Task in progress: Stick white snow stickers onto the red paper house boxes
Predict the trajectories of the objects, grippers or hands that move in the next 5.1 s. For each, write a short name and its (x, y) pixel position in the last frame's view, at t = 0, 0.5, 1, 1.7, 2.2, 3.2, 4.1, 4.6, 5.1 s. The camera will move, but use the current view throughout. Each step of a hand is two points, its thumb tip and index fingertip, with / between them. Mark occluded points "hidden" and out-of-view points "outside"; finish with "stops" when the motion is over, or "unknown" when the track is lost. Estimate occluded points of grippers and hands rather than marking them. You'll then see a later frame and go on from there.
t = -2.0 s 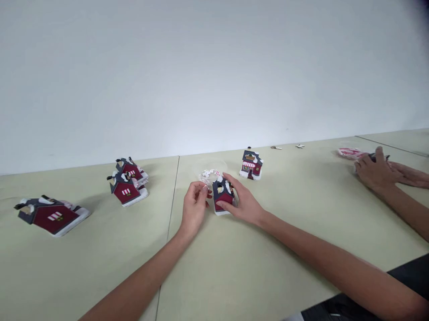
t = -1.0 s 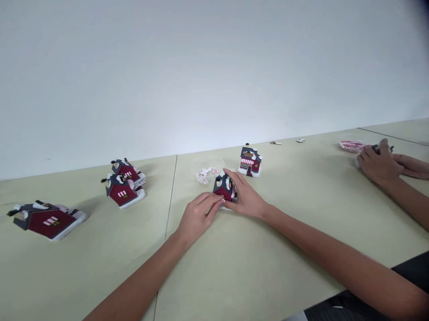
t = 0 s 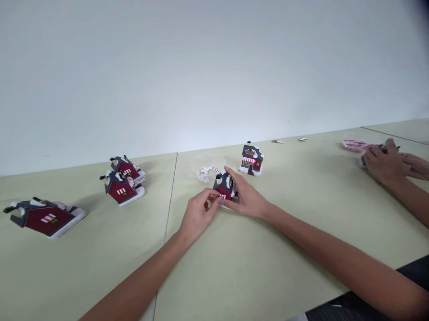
red paper house with dark roof: (225, 188) (226, 187) (226, 187) (225, 189) (225, 189) (225, 209) (41, 221) (30, 220) (30, 220)
left hand: (221, 198)/(222, 198) (220, 196)/(220, 198) (222, 196)/(224, 202) (223, 194)/(222, 205) (223, 194)/(220, 204) (230, 218)/(227, 182) (65, 215)/(31, 202) unknown
right hand: (222, 202)/(225, 168) (222, 200)/(226, 167) (222, 199)/(226, 168) (223, 200)/(226, 168) (223, 199)/(226, 168) (227, 212)/(224, 175) (255, 161)/(267, 143) (249, 163)/(260, 143) (255, 163)/(260, 144)

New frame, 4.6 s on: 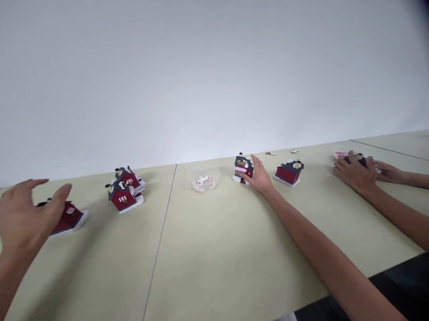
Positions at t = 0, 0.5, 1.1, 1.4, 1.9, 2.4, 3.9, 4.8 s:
red paper house with dark roof: (243, 169) (248, 169) (249, 171) (249, 173) (249, 175) (220, 204) (213, 197) (214, 198)
right hand: (243, 174)/(252, 155) (248, 173)/(252, 156) (247, 173)/(251, 157) (245, 176)/(251, 160) (244, 178)/(249, 161) (218, 208)/(215, 183) (220, 202)/(219, 178) (219, 203)/(217, 180)

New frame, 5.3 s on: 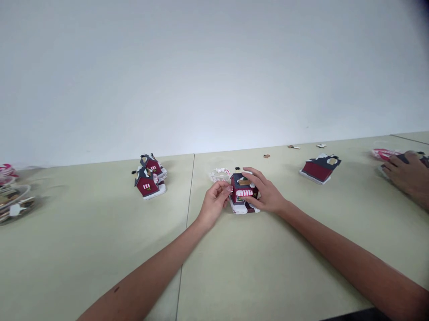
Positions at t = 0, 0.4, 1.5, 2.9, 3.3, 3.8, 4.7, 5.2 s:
red paper house with dark roof: (243, 193) (243, 193) (249, 214) (78, 214) stops
red paper house with dark roof: (320, 169) (320, 169) (320, 169) (289, 173) (265, 176) (265, 174) (256, 181) (256, 181)
small white and pink striped sticker: (231, 189) (230, 190) (244, 207) (74, 214) stops
small white and pink striped sticker: hidden hidden hidden hidden hidden (232, 155) (241, 189) (242, 189)
left hand: (233, 187)/(231, 189) (231, 186)/(230, 189) (248, 208)/(239, 175) (122, 172)/(107, 171) (223, 169)/(224, 168) (233, 158)/(233, 157) (244, 189)/(247, 193) (245, 190)/(247, 192)
right hand: (243, 197)/(242, 173) (243, 199)/(241, 175) (256, 208)/(242, 182) (289, 157)/(284, 156) (258, 177)/(262, 157) (258, 178)/(262, 155) (262, 155)/(264, 157) (267, 164)/(268, 162)

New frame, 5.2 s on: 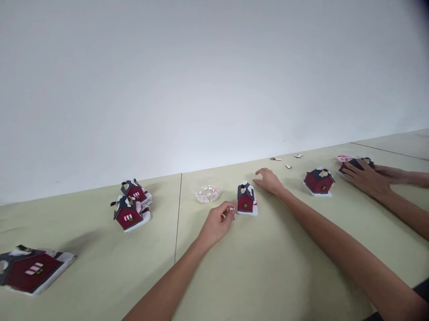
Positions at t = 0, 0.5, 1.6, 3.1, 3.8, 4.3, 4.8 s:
right hand: (254, 180)/(256, 177) (261, 188)/(260, 186) (254, 188)/(249, 183) (250, 192)/(246, 188) (246, 199)/(244, 184) (242, 208)/(244, 181) (240, 214)/(242, 186)

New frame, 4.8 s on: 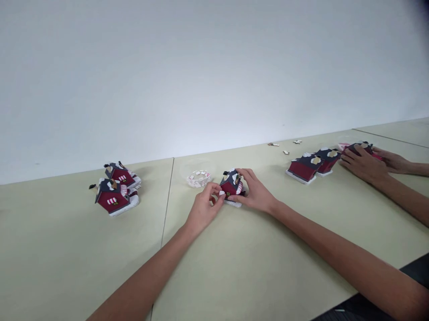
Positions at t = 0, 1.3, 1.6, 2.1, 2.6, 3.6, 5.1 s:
red paper house with dark roof: (232, 187) (232, 189) (232, 189) (231, 190) (232, 189) (230, 197) hidden
small white and pink striped sticker: (221, 193) (223, 190) (222, 190) (223, 191) (223, 192) (231, 206) hidden
left hand: (224, 195)/(223, 192) (223, 195)/(226, 191) (223, 195)/(222, 193) (223, 196)/(225, 194) (223, 197)/(225, 195) (234, 209)/(225, 178) unknown
right hand: (230, 199)/(234, 170) (227, 197)/(232, 170) (226, 197)/(232, 171) (227, 197)/(232, 172) (227, 197)/(232, 172) (231, 212)/(226, 181) (295, 154)/(297, 153)

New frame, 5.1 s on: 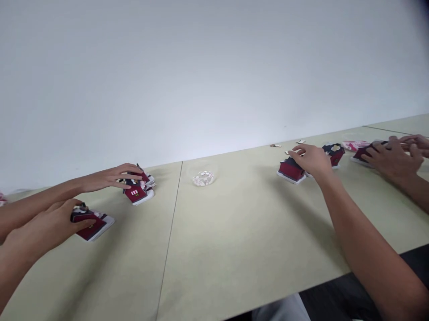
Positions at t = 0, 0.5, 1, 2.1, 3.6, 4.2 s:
red paper house with dark roof: (292, 168) (274, 172) (257, 171) (237, 176) (229, 184) (229, 184)
small white and pink striped sticker: hidden hidden hidden (216, 162) (221, 186) (221, 186)
right hand: (289, 153)/(292, 152) (272, 154)/(274, 156) (261, 158)/(257, 156) (236, 183)/(239, 160) (230, 191)/(232, 165) (228, 190)/(232, 166)

